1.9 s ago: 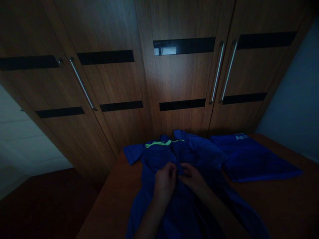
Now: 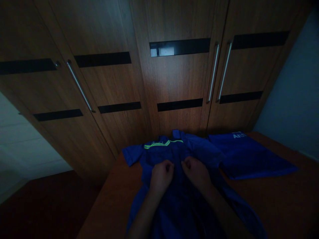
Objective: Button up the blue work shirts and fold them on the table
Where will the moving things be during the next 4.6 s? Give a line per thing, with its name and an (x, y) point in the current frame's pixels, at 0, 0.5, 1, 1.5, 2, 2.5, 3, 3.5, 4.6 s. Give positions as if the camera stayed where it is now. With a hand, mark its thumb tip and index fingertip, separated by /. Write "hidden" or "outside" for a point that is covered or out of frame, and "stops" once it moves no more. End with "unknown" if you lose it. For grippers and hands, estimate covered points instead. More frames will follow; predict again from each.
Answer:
blue work shirt with reflective stripe: (179, 186) (179, 183) stops
left hand: (173, 165)/(175, 168) (172, 159)/(174, 159) (173, 159)/(175, 158) (173, 151)/(172, 153) (173, 152)/(171, 153) (177, 153)/(174, 154) (177, 158)/(178, 157) (175, 154)/(174, 156) (173, 152)/(174, 154)
right hand: (183, 163)/(184, 166) (179, 158)/(176, 157) (179, 155)/(179, 153) unknown

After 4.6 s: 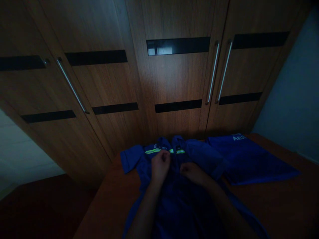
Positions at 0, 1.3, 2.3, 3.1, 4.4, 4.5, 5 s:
left hand: (171, 156)/(173, 158) (170, 152)/(168, 150) (175, 153)/(172, 152) (176, 157)/(178, 154) (175, 157)/(177, 156) stops
right hand: (183, 172)/(181, 175) (184, 153)/(179, 150) (179, 157)/(177, 153) (178, 160)/(178, 152) (178, 165)/(176, 153) (177, 166)/(175, 154) (181, 157)/(179, 157)

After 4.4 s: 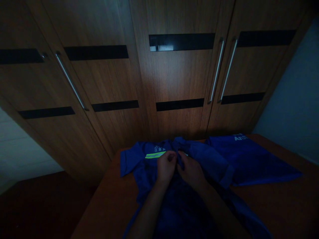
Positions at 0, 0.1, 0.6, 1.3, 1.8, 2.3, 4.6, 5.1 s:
blue work shirt with reflective stripe: (179, 190) (179, 190) (179, 190) (178, 190) (178, 184) (175, 176) (176, 182) (174, 174)
left hand: (176, 156)/(178, 155) (177, 155)/(178, 155) (178, 157)/(177, 157) (165, 160)/(169, 159) (169, 143)/(166, 143) (148, 128)/(149, 126) (136, 159)/(138, 164) (123, 154)/(119, 159)
right hand: (179, 164)/(176, 152) (178, 165)/(176, 153) (182, 156)/(180, 157) (183, 155)/(182, 160) (170, 143)/(171, 142) (196, 125)/(197, 124) (205, 147)/(204, 151) (217, 138)/(218, 143)

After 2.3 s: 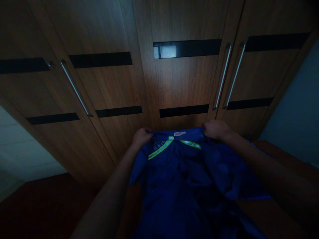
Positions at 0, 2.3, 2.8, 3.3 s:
blue work shirt with reflective stripe: (180, 186) (181, 193) (179, 184) (180, 191)
left hand: (152, 134)/(152, 133) (140, 167)/(143, 173) (127, 162)/(123, 166) (136, 176)/(136, 178)
right hand: (201, 132)/(203, 131) (211, 155)/(209, 159) (223, 146)/(224, 151) (223, 163)/(220, 165)

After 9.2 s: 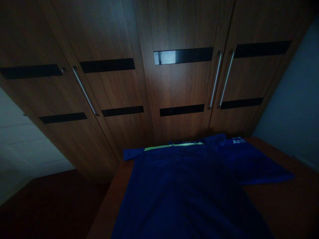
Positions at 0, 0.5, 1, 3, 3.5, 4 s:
blue work shirt with reflective stripe: hidden hidden (179, 183) (175, 190) (175, 193) (174, 194)

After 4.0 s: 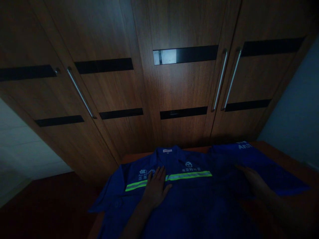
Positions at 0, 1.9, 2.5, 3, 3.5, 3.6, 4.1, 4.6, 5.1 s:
blue work shirt with reflective stripe: (175, 204) (169, 206) (171, 206) (171, 205) (171, 205) (172, 204) (171, 197) (175, 211) (175, 216)
left hand: (171, 185)/(167, 170) (104, 185)/(106, 182) (141, 194)/(143, 184) (143, 193)/(144, 180) (136, 165)/(133, 159) (138, 163)/(136, 160) (140, 157)/(137, 159) (119, 203)/(120, 202) (140, 221)/(149, 206)
right hand: (234, 165)/(234, 167) (198, 198)/(194, 183) (198, 198)/(193, 183) (199, 180)/(197, 169) (201, 159)/(196, 152) unknown

